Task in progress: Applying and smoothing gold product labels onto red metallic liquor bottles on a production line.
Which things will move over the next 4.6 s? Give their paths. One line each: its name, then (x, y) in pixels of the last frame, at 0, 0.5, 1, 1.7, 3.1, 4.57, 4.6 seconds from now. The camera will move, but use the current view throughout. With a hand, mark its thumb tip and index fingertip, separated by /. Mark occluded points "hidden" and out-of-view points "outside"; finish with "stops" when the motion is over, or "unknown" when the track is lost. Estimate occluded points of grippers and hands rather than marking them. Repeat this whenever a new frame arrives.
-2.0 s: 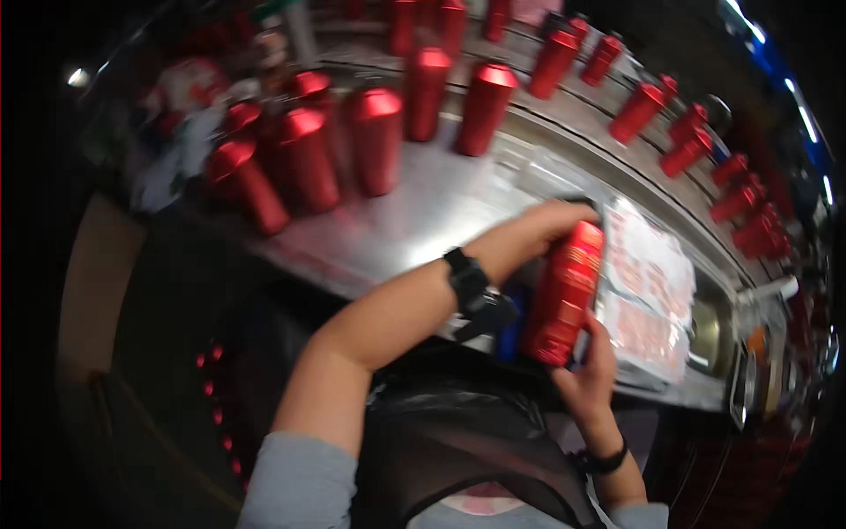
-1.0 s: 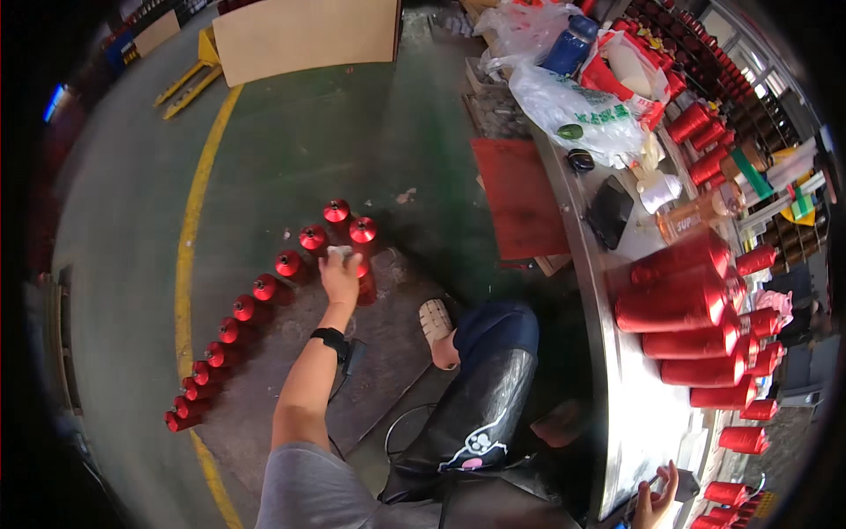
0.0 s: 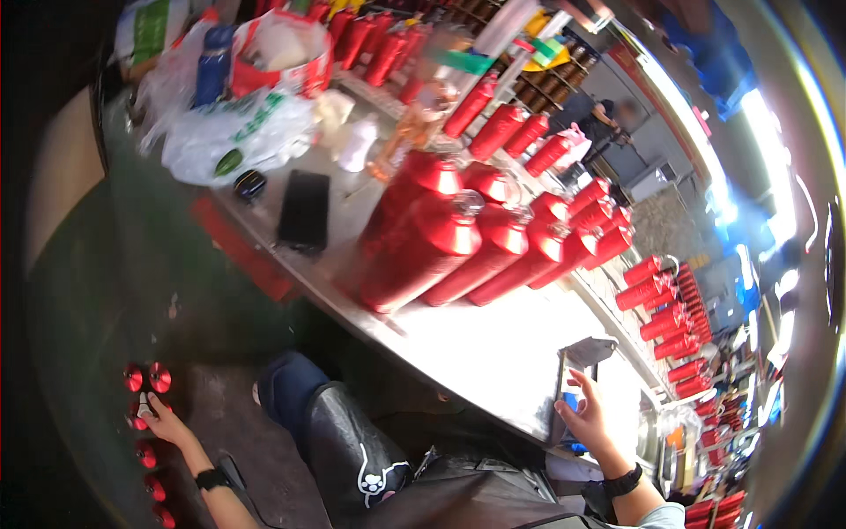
red metallic bottle: (193, 425) (458, 491) hidden hidden hidden hidden hidden
red metallic bottle: (568, 257) (568, 257) (544, 253) (595, 396) (574, 397) (576, 391) (575, 391)
gold lettered label decal: hidden hidden hidden hidden (585, 387) (613, 388) (616, 387)
dark blue squeegee: hidden hidden hidden hidden (605, 415) (630, 413) (634, 412)
left hand: (149, 394)/(141, 395) (575, 340)/(580, 298) (560, 255)/(559, 221) (621, 372)/(604, 351) (599, 407)/(575, 366) (596, 400)/(568, 360) (596, 400)/(567, 359)
right hand: (561, 406)/(574, 372) (593, 415)/(602, 390) (595, 422)/(601, 403) (594, 449)/(614, 396) (603, 392)/(601, 387) (625, 386)/(625, 384) (626, 388)/(626, 386)

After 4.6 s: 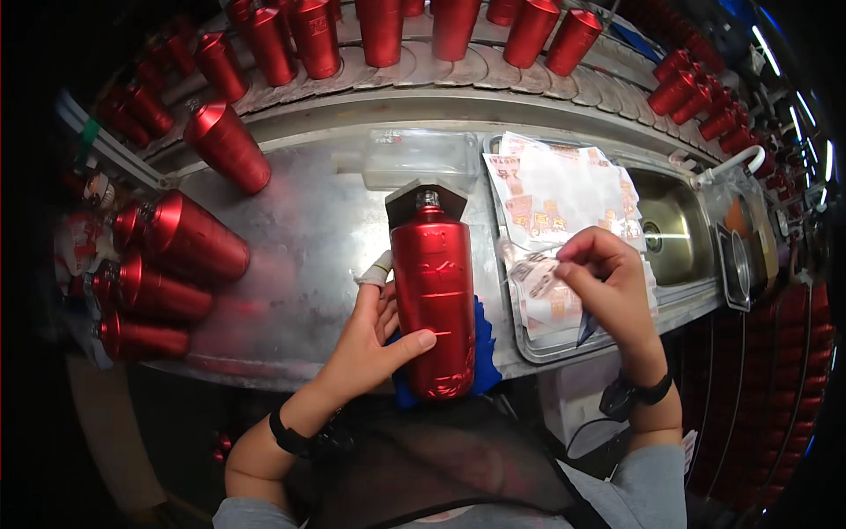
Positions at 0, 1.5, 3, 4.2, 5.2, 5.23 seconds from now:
gold lettered label decal: (534, 271) (427, 267) stops
left hand: (435, 337)/(396, 254) (416, 295)/(393, 235) (400, 257)/(404, 232) unknown
right hand: (563, 269)/(563, 262) (449, 238)/(465, 231) (440, 262)/(463, 224) (427, 239)/(453, 221) stops

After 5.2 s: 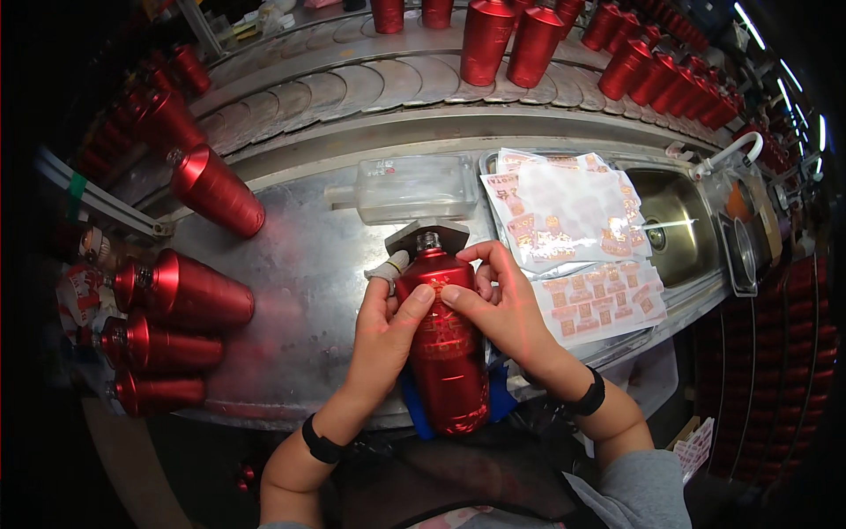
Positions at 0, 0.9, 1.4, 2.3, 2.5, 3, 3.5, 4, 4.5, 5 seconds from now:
right hand: (439, 295)/(460, 260) (445, 284)/(464, 261) (456, 345)/(478, 274) (464, 318)/(476, 272) (464, 314)/(479, 271) (459, 309)/(478, 272) (480, 303)/(478, 275) stops

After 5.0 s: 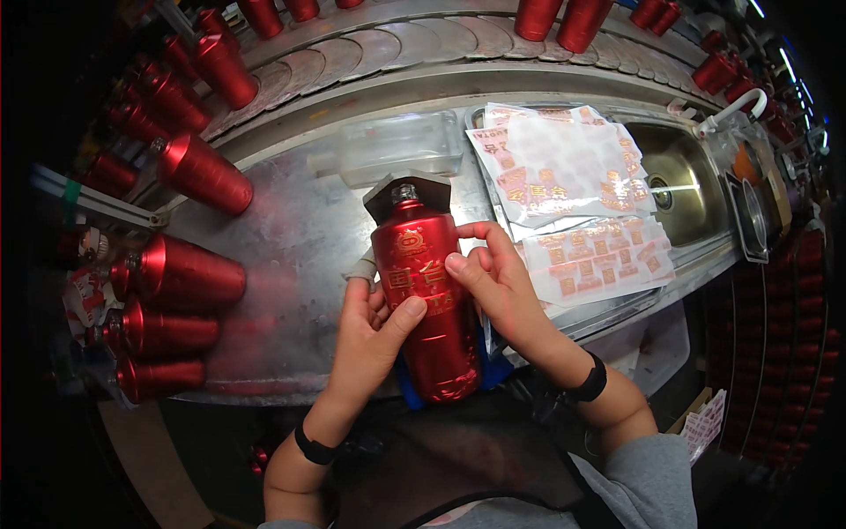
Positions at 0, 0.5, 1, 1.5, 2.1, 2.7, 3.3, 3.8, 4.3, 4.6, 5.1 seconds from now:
gold lettered label decal: (420, 276) (431, 271) (447, 269) (457, 266) (465, 263) (460, 267) (453, 271) (447, 276) stops
left hand: (420, 298)/(387, 248) (412, 307)/(384, 253) (414, 314)/(388, 256) (404, 302)/(393, 252) (398, 297)/(393, 248) (422, 302)/(395, 246) (416, 265)/(386, 224) (412, 252)/(385, 215) (406, 249)/(386, 216) (403, 242)/(387, 213) (403, 234)/(391, 209)
right hand: (449, 257)/(454, 234) (448, 301)/(461, 248) (459, 294)/(466, 245) (459, 289)/(466, 243) (449, 301)/(466, 242) (454, 295)/(464, 246) (448, 262)/(460, 235) (432, 245)/(449, 215) (430, 234)/(446, 217) (432, 233)/(446, 217) (419, 242)/(448, 216)

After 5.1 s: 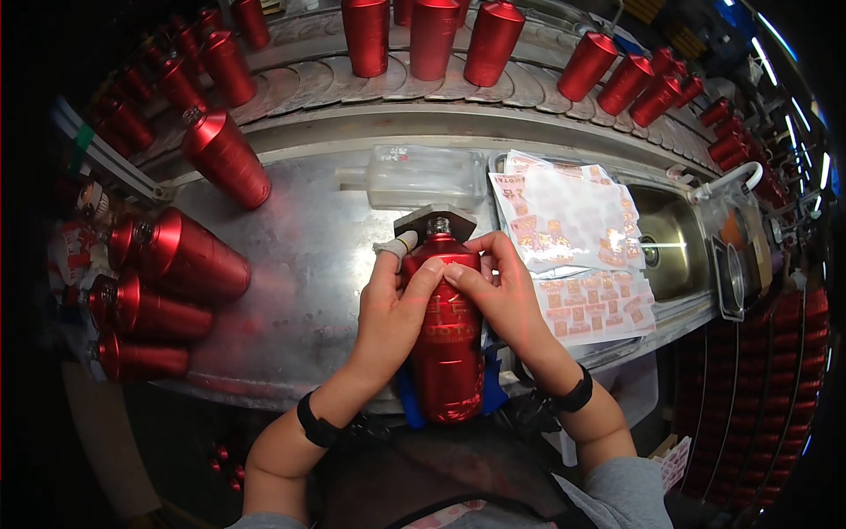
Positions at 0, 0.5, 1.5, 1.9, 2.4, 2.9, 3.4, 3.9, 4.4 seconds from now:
red metallic bottle: (444, 327) (450, 327) (443, 322) (430, 317) (410, 314) (390, 312) (364, 295) (371, 289) (364, 288)
gold lettered label decal: (447, 305) (452, 304) (351, 256) stops
dark blue squeegee: hidden hidden (483, 242) (435, 326) (375, 332) (341, 265) (370, 297) (423, 266) (397, 268)
left hand: (434, 260)/(420, 235) (435, 259)/(424, 240) (445, 352)/(406, 283) (418, 346)/(381, 271) (358, 351)/(362, 272) (335, 340)/(345, 273) (335, 286)/(344, 259) (346, 276)/(342, 240) (338, 276)/(340, 243)
right hand: (445, 270)/(469, 251) (461, 258)/(470, 250) (473, 248)/(486, 227) (450, 336)/(435, 320) (389, 353)/(369, 338) (354, 289)/(340, 274) (364, 301)/(377, 289) (414, 251)/(430, 251) (406, 252)/(426, 252)

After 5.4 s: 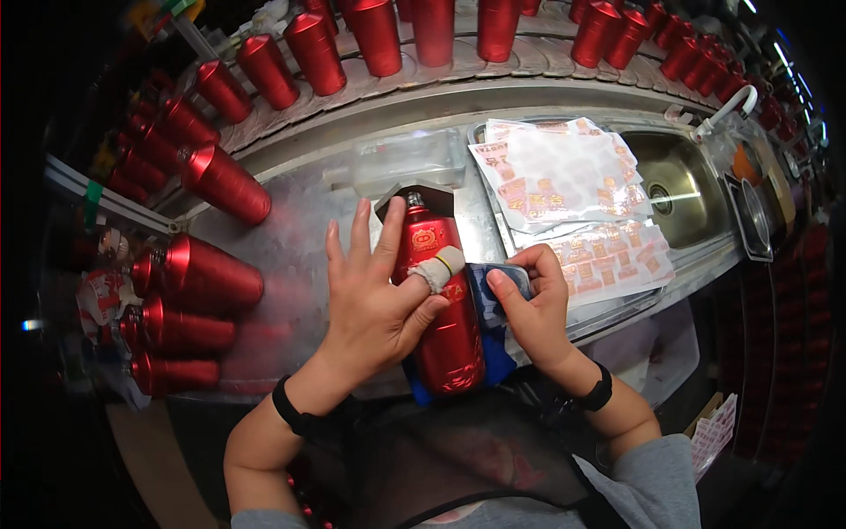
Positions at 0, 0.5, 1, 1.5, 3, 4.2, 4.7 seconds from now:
dark blue squeegee: (497, 290) (505, 288) (491, 294) (469, 267) (619, 290) (692, 231) hidden
small gold label decal: hidden hidden hidden hidden hidden (666, 201) (481, 362)
left hand: (444, 300)/(437, 272) (441, 345)/(437, 309) (411, 329)/(411, 290) (413, 257)/(416, 224) (358, 275)/(368, 251) (367, 295)/(364, 265) (403, 306)/(380, 253)
right hand: (493, 274)/(509, 266) (501, 278)/(518, 268) (483, 285)/(501, 270) (450, 265)/(464, 248) (617, 256)/(617, 264) (673, 205)/(679, 206) (516, 342)/(523, 328)

